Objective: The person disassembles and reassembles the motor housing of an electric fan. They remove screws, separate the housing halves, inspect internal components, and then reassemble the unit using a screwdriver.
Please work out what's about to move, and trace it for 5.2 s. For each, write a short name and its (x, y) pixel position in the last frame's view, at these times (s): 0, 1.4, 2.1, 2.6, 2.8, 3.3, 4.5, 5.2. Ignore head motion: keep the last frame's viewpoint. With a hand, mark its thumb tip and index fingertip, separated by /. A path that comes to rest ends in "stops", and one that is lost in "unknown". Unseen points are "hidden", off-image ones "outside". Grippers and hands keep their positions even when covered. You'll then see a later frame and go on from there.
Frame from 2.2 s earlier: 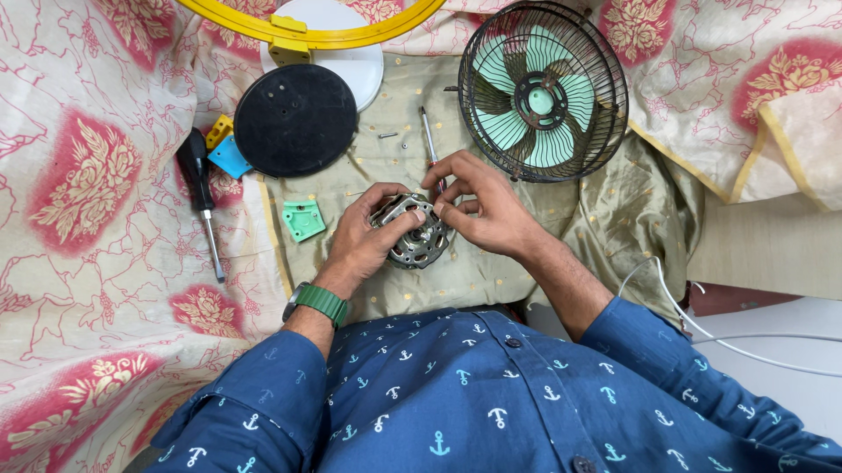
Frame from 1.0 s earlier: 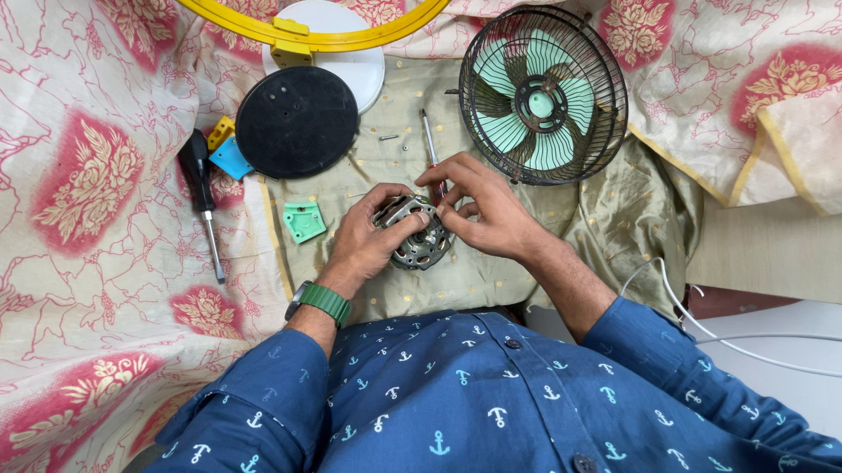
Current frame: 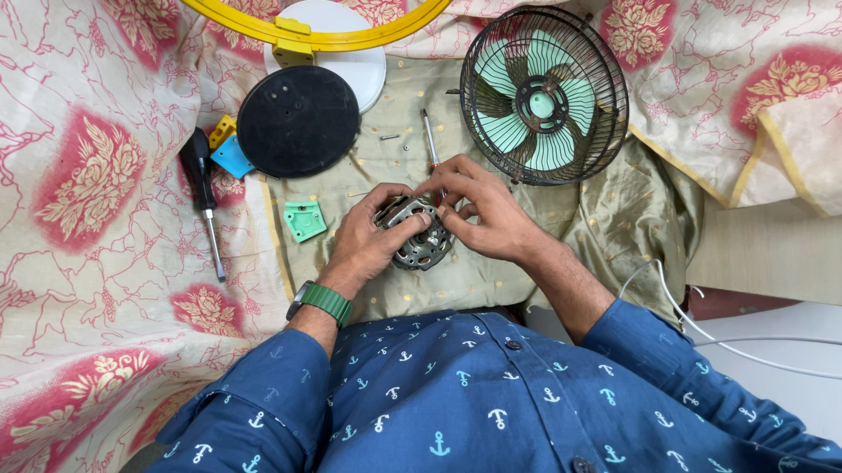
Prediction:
metal fan motor: (416, 233) (414, 229) (415, 230) (406, 223) (395, 212) (395, 202) (409, 198) (411, 185)
red and black handled screwdriver: (434, 162) (434, 162) (434, 162) (434, 162) (434, 162) (450, 162) (466, 163) (468, 166)
left hand: (426, 220)/(415, 200) (421, 217)/(412, 194) (423, 218)/(409, 197) (418, 213)/(397, 193) (412, 207)/(383, 185) (415, 218)/(394, 177) (358, 141)/(398, 165) (430, 164)/(379, 166)
right hand: (446, 213)/(422, 187) (436, 213)/(421, 186) (436, 212)/(413, 190) (446, 202)/(440, 189) (453, 202)/(461, 183) (450, 205)/(459, 183) (454, 173)/(443, 200) (436, 191)/(433, 179)

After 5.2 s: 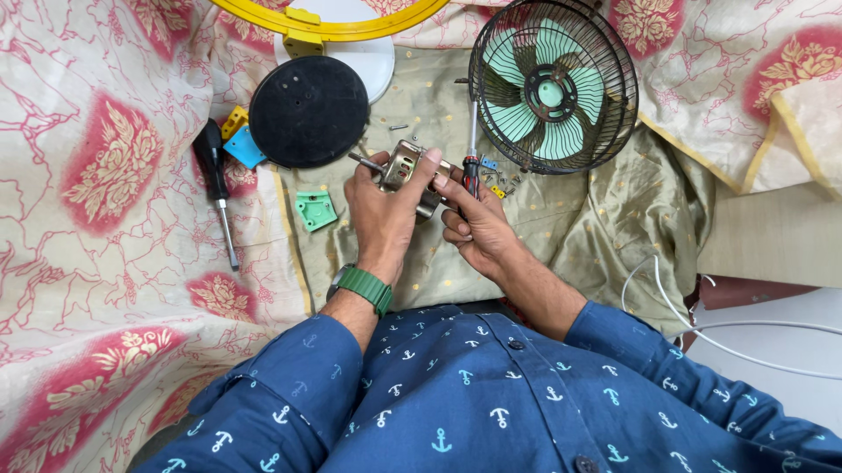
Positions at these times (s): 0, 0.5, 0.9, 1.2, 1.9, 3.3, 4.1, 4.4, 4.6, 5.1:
metal fan motor: (416, 177) (404, 171) (382, 180) (370, 178) (365, 171) (364, 173) (361, 174) (367, 170) (366, 169) (360, 162)
red and black handled screwdriver: (472, 155) (475, 157) (450, 167) (436, 172) (449, 188) (442, 197) (441, 195) (454, 189) stops
left hand: (435, 155)/(384, 158) (447, 185)/(379, 138) (404, 176)/(366, 153) (398, 182)/(347, 152) (390, 189)/(354, 141) (390, 194)/(363, 144) (387, 193)/(356, 144) (391, 191)/(361, 140) (391, 187)/(363, 135) (384, 183)/(356, 128)
right hand: (441, 184)/(438, 172) (449, 186)/(441, 164) (449, 177)/(431, 178) (449, 192)/(440, 179) (459, 214)/(462, 188) (448, 218)/(461, 199) (443, 210)/(453, 201) (449, 209)/(461, 196) (450, 205)/(458, 196) (445, 195)/(448, 203)

